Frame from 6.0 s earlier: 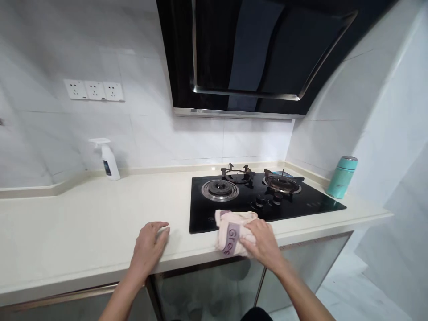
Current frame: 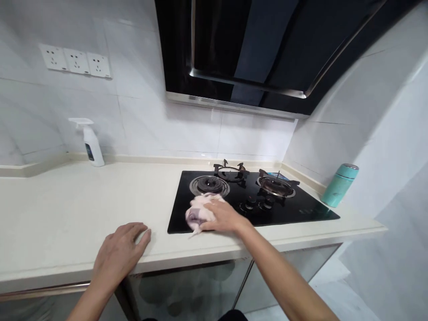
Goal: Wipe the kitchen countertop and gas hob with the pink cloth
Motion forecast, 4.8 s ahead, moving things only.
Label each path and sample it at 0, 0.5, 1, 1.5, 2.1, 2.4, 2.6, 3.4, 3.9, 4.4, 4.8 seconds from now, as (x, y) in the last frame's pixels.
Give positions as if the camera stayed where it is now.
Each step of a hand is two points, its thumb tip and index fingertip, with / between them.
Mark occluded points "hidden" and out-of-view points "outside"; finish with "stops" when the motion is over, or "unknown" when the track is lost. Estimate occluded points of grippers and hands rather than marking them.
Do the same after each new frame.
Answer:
pink cloth with purple lettering: (223, 202) (226, 213) (277, 208) (262, 202) (254, 195) (257, 201) (258, 195) (255, 192) (243, 186) (214, 214) (266, 221)

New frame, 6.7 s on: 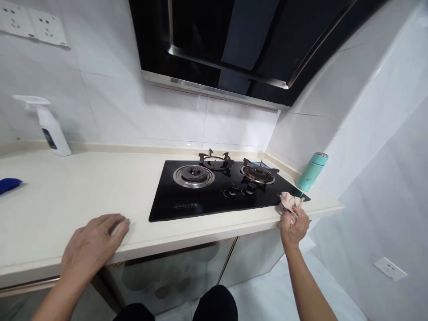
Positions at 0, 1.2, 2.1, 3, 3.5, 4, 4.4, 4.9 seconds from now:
pink cloth with purple lettering: (290, 205) (207, 214) (169, 222) (216, 224) (221, 231) (48, 266) (87, 262) (206, 237)
left hand: (123, 222)/(124, 222) (124, 226)/(127, 226) (126, 225)/(128, 225) (226, 244)/(223, 210) (218, 254)/(219, 225) (50, 289)/(44, 253) (98, 276)/(84, 253) (209, 263)/(203, 231)
right hand: (288, 211)/(291, 206) (220, 206)/(222, 203) (171, 217)/(177, 201) (231, 201)/(226, 206) (238, 201)/(230, 205) (232, 208)/(228, 208) (229, 211)/(228, 209) (227, 215)/(228, 207)

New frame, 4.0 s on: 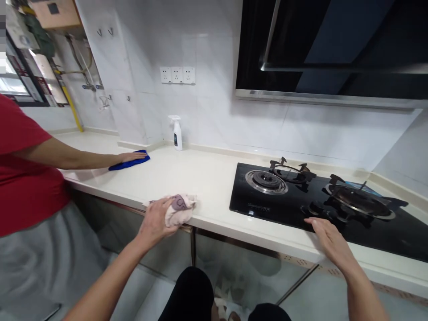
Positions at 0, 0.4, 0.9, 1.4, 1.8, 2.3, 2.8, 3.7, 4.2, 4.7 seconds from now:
pink cloth with purple lettering: (177, 210) (195, 216) (279, 239) (182, 204) (186, 197) (213, 187) (226, 168) (236, 198) (240, 173) (241, 168)
left hand: (177, 223)/(177, 201) (198, 228)/(194, 209) (281, 267)/(276, 233) (180, 210)/(183, 192) (192, 198)/(185, 182) (220, 188)/(221, 180) (236, 169)/(236, 165) (237, 201)/(243, 192) (249, 173)/(247, 168) (247, 169)/(246, 165)
right hand: (313, 223)/(304, 222) (307, 225)/(303, 223) (303, 229)/(303, 221) (301, 229)/(301, 220) (301, 229)/(301, 221) (299, 228)/(300, 221) (299, 224)/(300, 220) stops

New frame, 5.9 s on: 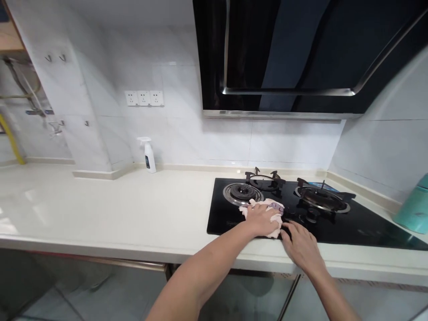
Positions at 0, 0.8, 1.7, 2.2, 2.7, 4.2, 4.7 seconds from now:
pink cloth with purple lettering: (267, 215) (198, 226) (200, 232) (201, 233) (199, 232) stops
left hand: (278, 224)/(278, 214) (201, 228)/(206, 217) (204, 233)/(208, 220) (209, 236)/(209, 222) (205, 235)/(208, 220) stops

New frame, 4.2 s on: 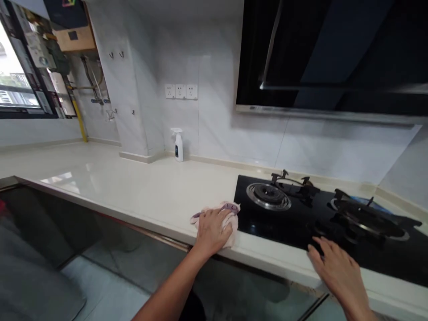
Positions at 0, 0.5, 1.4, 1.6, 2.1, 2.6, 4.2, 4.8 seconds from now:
pink cloth with purple lettering: (223, 222) (223, 220) (227, 231) (166, 216) (196, 210) (248, 209) (354, 263) outside
left hand: (227, 224)/(230, 212) (228, 225)/(231, 212) (231, 242)/(236, 227) (169, 219)/(172, 208) (202, 209)/(203, 196) (255, 206)/(255, 195) (228, 228)/(229, 214) (226, 227)/(228, 214)

